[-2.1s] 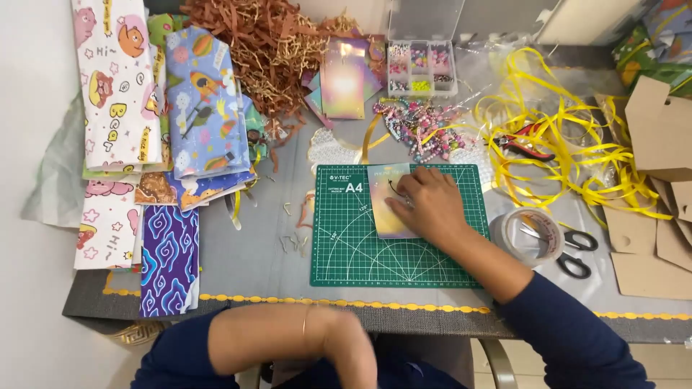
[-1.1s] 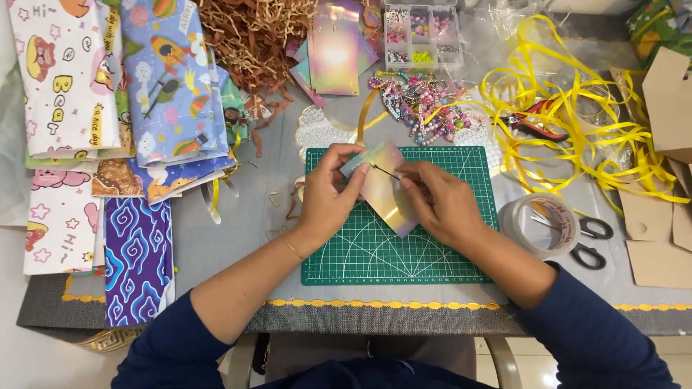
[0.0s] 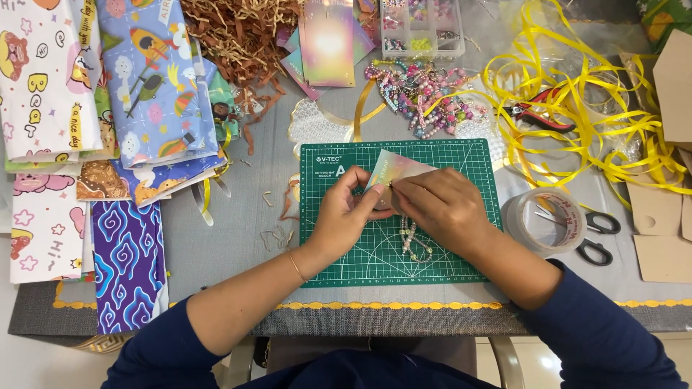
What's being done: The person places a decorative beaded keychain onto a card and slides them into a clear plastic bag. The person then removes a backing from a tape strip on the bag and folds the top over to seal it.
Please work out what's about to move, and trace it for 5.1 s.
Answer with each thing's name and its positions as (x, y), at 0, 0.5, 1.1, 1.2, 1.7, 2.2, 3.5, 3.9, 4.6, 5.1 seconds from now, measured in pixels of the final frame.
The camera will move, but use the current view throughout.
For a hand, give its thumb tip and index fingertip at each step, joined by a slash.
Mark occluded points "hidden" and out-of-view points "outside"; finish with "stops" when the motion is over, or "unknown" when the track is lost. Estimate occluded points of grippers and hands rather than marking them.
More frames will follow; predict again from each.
white beaded keychain: (411, 234) (412, 235) (413, 235) (412, 236) (397, 221) (393, 211) (398, 215) (403, 197) (392, 208) (386, 208)
left hand: (379, 187)/(381, 186) (383, 192)/(383, 192) (387, 194)/(384, 193) (390, 194)/(385, 188) (374, 182)/(375, 168) (376, 178)/(375, 179) (382, 192)/(377, 179) (393, 200)/(391, 205) (389, 191)/(385, 191) (389, 191)/(385, 191)
right hand: (397, 186)/(397, 187) (401, 185)/(400, 187) (397, 188)/(397, 189) (395, 191)/(396, 192) (398, 193)/(401, 196) (401, 192)/(402, 192) (407, 200)/(405, 198) (413, 197)/(408, 193) (398, 190)/(400, 179) (409, 185)/(403, 183)

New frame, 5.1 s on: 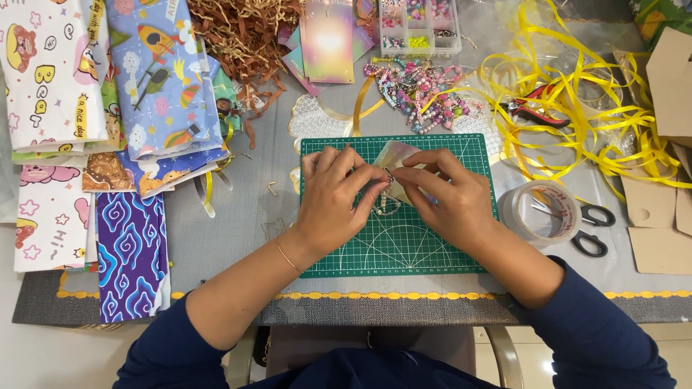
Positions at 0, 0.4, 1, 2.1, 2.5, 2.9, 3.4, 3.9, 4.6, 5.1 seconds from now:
pastel holographic card: (404, 173) (406, 170) (405, 185) (401, 200) (403, 199) (402, 200) (404, 201) (408, 206) (407, 203) (394, 196)
white beaded keychain: (383, 199) (388, 200) (390, 208) (392, 211) (390, 213) (388, 214) (391, 214) (393, 216) (387, 209) (385, 201)
left hand: (385, 182)/(382, 182) (387, 187)/(384, 184) (388, 190)/(390, 180) (390, 195)/(394, 192) (388, 193)/(394, 187) (389, 192)/(396, 185) (390, 200)/(392, 197) (395, 201)/(389, 197) (392, 201)/(392, 196) (387, 196)/(383, 191)
right hand: (405, 177)/(399, 175) (401, 177)/(396, 174) (404, 185)/(399, 183) (406, 182)/(405, 185) (397, 188)/(400, 189) (398, 188)/(402, 189) (405, 186)/(410, 192) (399, 193)/(400, 193) (399, 182)/(396, 178) (401, 180)/(389, 176)

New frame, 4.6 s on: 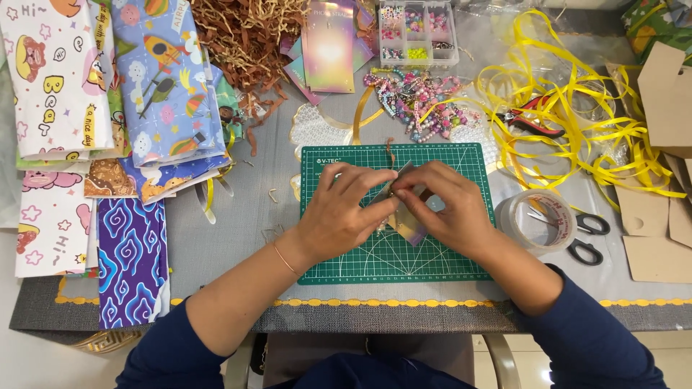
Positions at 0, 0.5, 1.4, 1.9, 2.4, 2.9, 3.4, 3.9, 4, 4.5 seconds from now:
pastel holographic card: (407, 211) (394, 203) (395, 215) (401, 217) (394, 203) (381, 198) (397, 215) (388, 223) (389, 223) (383, 225)
white beaded keychain: (387, 216) (385, 209) (394, 207) (403, 196) (393, 199) (389, 194) (396, 184) (380, 198) (381, 198) (378, 203)
left hand: (392, 208)/(392, 203) (386, 204)/(383, 198) (384, 204)/(381, 199) (380, 202)/(378, 200) (374, 189)/(372, 185) (362, 179)/(358, 177) (371, 187)/(370, 186) (373, 192)/(374, 191) (374, 193)/(374, 192) (377, 202)/(378, 198)
right hand: (398, 190)/(396, 186) (400, 188)/(389, 184) (411, 199)/(404, 180) (465, 139)/(436, 162) (422, 177)/(419, 166) (402, 208)/(403, 200) (407, 182)/(408, 165) (386, 204)/(382, 200) (385, 206)/(382, 200) (382, 208)/(382, 192)

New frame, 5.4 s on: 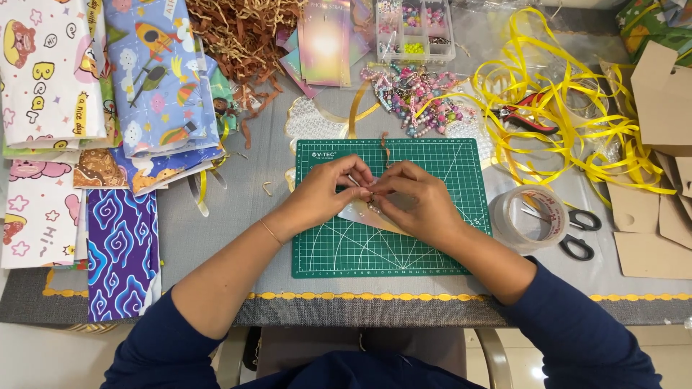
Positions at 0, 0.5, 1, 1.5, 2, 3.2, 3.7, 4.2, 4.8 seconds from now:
pastel holographic card: (375, 214) (376, 214) (375, 200) (373, 199) (383, 205) (380, 198) (383, 194) (370, 204) (376, 202)
white beaded keychain: (365, 189) (371, 191) (345, 144) (297, 109) (345, 160) (317, 148) stops
pink beaded keychain: hidden hidden hidden hidden hidden (431, 107) (433, 152) (414, 161) (411, 157)
left hand: (367, 192)/(372, 180) (365, 186)/(372, 177) (321, 135)/(327, 130) (280, 111)/(281, 107) (347, 159)/(351, 151) (362, 171)/(362, 180) (360, 168)/(361, 175) (353, 173)/(355, 178) (359, 176)/(360, 178)
right hand: (375, 197)/(371, 190) (378, 195)/(376, 193) (377, 201)/(379, 201) (371, 210)/(379, 193) (380, 212)/(384, 169) (472, 88)/(465, 90) (474, 113)/(462, 123) (447, 163)/(436, 157) (428, 180)/(429, 173)

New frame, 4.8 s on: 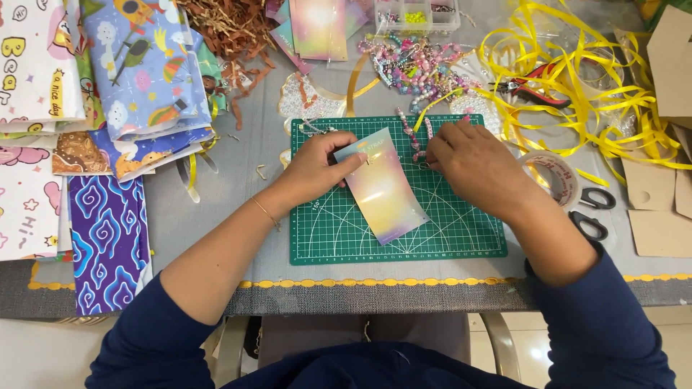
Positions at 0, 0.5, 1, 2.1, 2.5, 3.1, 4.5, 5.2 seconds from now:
pastel holographic card: (382, 187) (383, 188) (383, 189) (387, 188) (386, 187) (386, 188) (385, 201) (389, 201)
pink beaded keychain: (417, 138) (416, 139) (460, 140) (418, 181) (408, 182) stops
left hand: (363, 160)/(364, 161) (361, 161)/(364, 163) (361, 162)/(364, 164) (365, 160)/(369, 163) (367, 161)/(371, 161) (368, 161)/(372, 161) (378, 167)/(379, 167) (379, 168)/(383, 169)
right hand: (436, 162)/(436, 155) (436, 144)/(433, 140) (494, 100)/(480, 103) (408, 159)/(400, 156) (401, 166)/(389, 158) (398, 168)/(398, 164) (390, 173)/(389, 174) (398, 179)/(387, 168)

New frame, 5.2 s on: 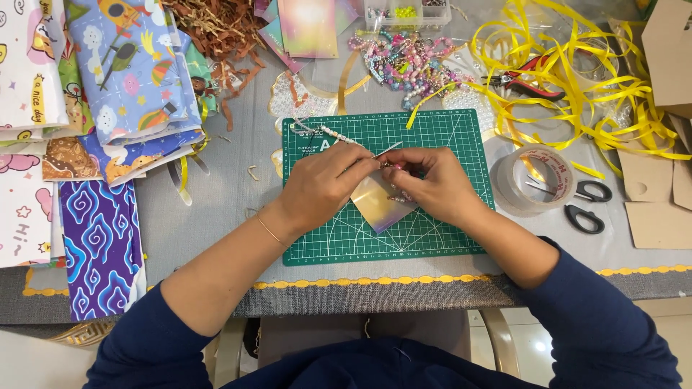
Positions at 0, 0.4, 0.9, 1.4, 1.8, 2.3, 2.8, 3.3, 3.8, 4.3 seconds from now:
pastel holographic card: (381, 197) (378, 181) (351, 141) (347, 109) (366, 125) (386, 137) (394, 137) (398, 135) stops
pink beaded keychain: (398, 176) (403, 166) (409, 165) (394, 164) (397, 167) (392, 165) (389, 164) (389, 167) (395, 168) (385, 162)
left hand: (369, 163)/(373, 164) (356, 153)/(366, 143) (320, 127)/(314, 105) (307, 116)/(302, 107) (335, 135)/(335, 130) (358, 155)/(356, 138) (362, 161)/(362, 151) (367, 162)/(368, 151) stops
right hand: (389, 174)/(379, 164) (391, 163)/(383, 147) (394, 159)/(385, 144) (394, 158)/(384, 141) (394, 154)/(385, 140) (394, 150)/(387, 143) (390, 157)/(380, 146) (389, 159)/(383, 155) (390, 160)/(383, 158) (392, 158)/(387, 160)

